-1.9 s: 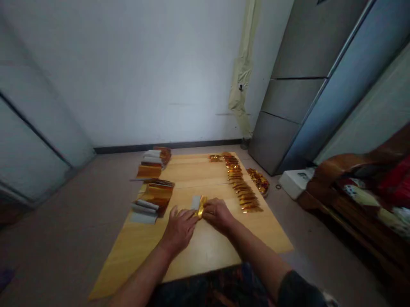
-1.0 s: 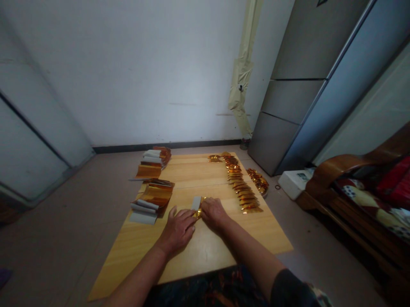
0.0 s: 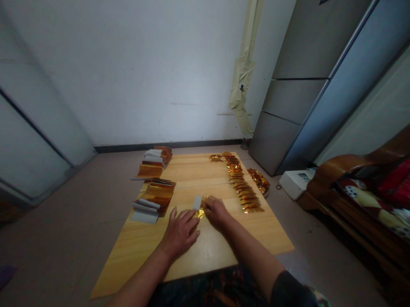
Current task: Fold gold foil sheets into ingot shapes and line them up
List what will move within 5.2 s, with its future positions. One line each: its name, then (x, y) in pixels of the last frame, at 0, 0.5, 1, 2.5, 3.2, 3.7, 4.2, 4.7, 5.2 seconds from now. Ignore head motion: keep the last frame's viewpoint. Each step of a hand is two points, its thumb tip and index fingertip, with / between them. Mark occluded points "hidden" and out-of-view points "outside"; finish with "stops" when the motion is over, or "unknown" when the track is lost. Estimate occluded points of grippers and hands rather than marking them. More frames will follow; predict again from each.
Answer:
left hand: (197, 231)/(200, 222) (197, 230)/(200, 222) (194, 221)/(196, 217) (196, 216)/(198, 215) (196, 226)/(202, 220) (194, 227)/(202, 219) (196, 228)/(202, 219) (198, 231)/(204, 219) (198, 231)/(203, 220)
right hand: (207, 208)/(204, 211) (209, 212)/(205, 211) (204, 213)/(203, 216) (205, 216)/(206, 217) (209, 215)/(209, 218) (206, 212)/(208, 211) stops

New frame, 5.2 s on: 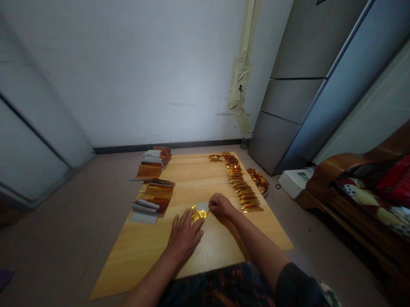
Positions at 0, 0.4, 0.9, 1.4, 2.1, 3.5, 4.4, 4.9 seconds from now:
left hand: (198, 231)/(203, 220) (198, 231)/(202, 219) (197, 228)/(201, 221) (194, 216)/(196, 217) (192, 222)/(195, 222) (195, 224)/(198, 218) stops
right hand: (212, 208)/(209, 208) (206, 214)/(207, 208) (212, 209)/(207, 208) (203, 226)/(204, 226) (204, 224)/(204, 225) (200, 219)/(200, 219) (206, 216)/(202, 216) (208, 216)/(203, 214)

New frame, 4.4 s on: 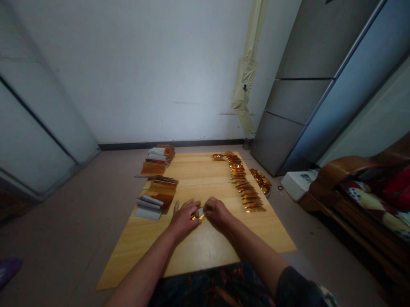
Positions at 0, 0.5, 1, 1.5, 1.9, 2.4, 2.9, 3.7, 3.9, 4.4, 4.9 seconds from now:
gold foil sheet: (199, 215) (200, 214) (200, 213) (201, 212) (202, 212) (202, 209) (201, 210) (202, 208) (202, 208) (202, 208) (203, 205)
left hand: (199, 220)/(197, 220) (199, 220)/(198, 220) (199, 218)/(197, 219) (198, 217)/(199, 217) (199, 216)/(199, 217) (195, 218)/(200, 212) (199, 214)/(200, 206) (194, 213)/(200, 208) (195, 213)/(200, 209) (197, 208)/(198, 207) (194, 205)/(199, 197)
right hand: (208, 214)/(204, 214) (211, 215)/(206, 212) (209, 215)/(205, 210) (204, 217)/(206, 214) (202, 222)/(204, 222) (206, 216)/(208, 216) (205, 211)/(204, 213) (205, 218)/(207, 218) (204, 218)/(207, 217) (208, 211)/(209, 214) (212, 206)/(210, 205)

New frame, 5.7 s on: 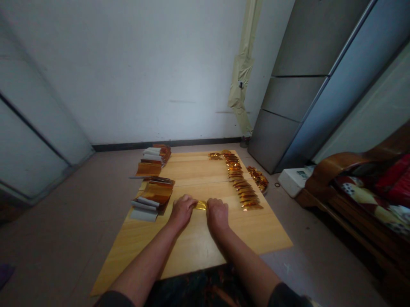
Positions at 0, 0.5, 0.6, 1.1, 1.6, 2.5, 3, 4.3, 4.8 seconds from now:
left hand: (193, 204)/(198, 204) (196, 209)/(199, 205) (197, 208)/(199, 206) (197, 207)/(197, 210) (195, 206)/(196, 209) (194, 207)/(197, 209) (194, 211)/(195, 213) (191, 217)/(195, 213) (191, 217)/(195, 213)
right hand: (209, 205)/(209, 207) (207, 206)/(207, 208) (207, 206)/(207, 209) (206, 208)/(206, 210) (205, 206)/(204, 207) (206, 205)/(204, 206) (206, 205)/(204, 203) (215, 204)/(212, 203) (200, 203)/(197, 203)

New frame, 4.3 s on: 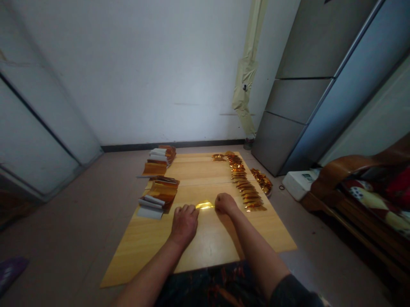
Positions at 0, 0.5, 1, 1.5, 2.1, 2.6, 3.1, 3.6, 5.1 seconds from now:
left hand: (196, 217)/(199, 213) (195, 216)/(199, 212) (193, 213)/(194, 213) (193, 215)/(194, 213) (195, 210)/(196, 208) (201, 206)/(203, 206) (203, 206)/(202, 208) (203, 205)/(202, 207) (201, 198)/(202, 205)
right hand: (219, 205)/(216, 204) (204, 203)/(201, 204) (200, 208)/(201, 204) (201, 208)/(201, 203) (213, 206)/(208, 201) (214, 209)/(207, 204) (215, 208)/(209, 204) (211, 203)/(209, 194) (207, 198)/(206, 204)

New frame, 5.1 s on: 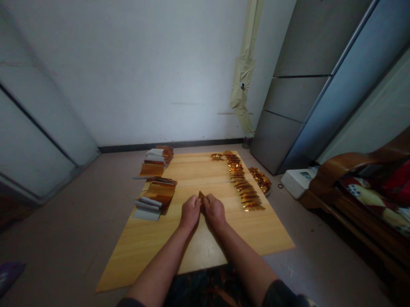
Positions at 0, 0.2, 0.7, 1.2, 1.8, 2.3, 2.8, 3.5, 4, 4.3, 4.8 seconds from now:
gold foil sheet: (202, 199) (202, 200) (203, 199) (203, 201) (205, 198) (207, 201) (207, 201) (206, 203) (206, 196) (211, 186) (213, 175)
left hand: (198, 199)/(200, 205) (198, 199)/(199, 206) (203, 203)/(201, 212) (203, 202)/(201, 211) (203, 202)/(201, 198) (198, 204)/(201, 201) (197, 202)/(201, 201) (198, 201)/(200, 204) (200, 200)/(199, 195) (196, 203)/(198, 197) (198, 204)/(201, 202)
right hand: (205, 198)/(204, 205) (205, 197)/(205, 204) (206, 200)/(204, 204) (207, 204)/(208, 210) (213, 199)/(212, 200) (216, 202)/(213, 200) (214, 199)/(214, 202) (215, 201)/(214, 203) (217, 194)/(215, 196) (220, 183)/(218, 186) (221, 173)/(218, 174)

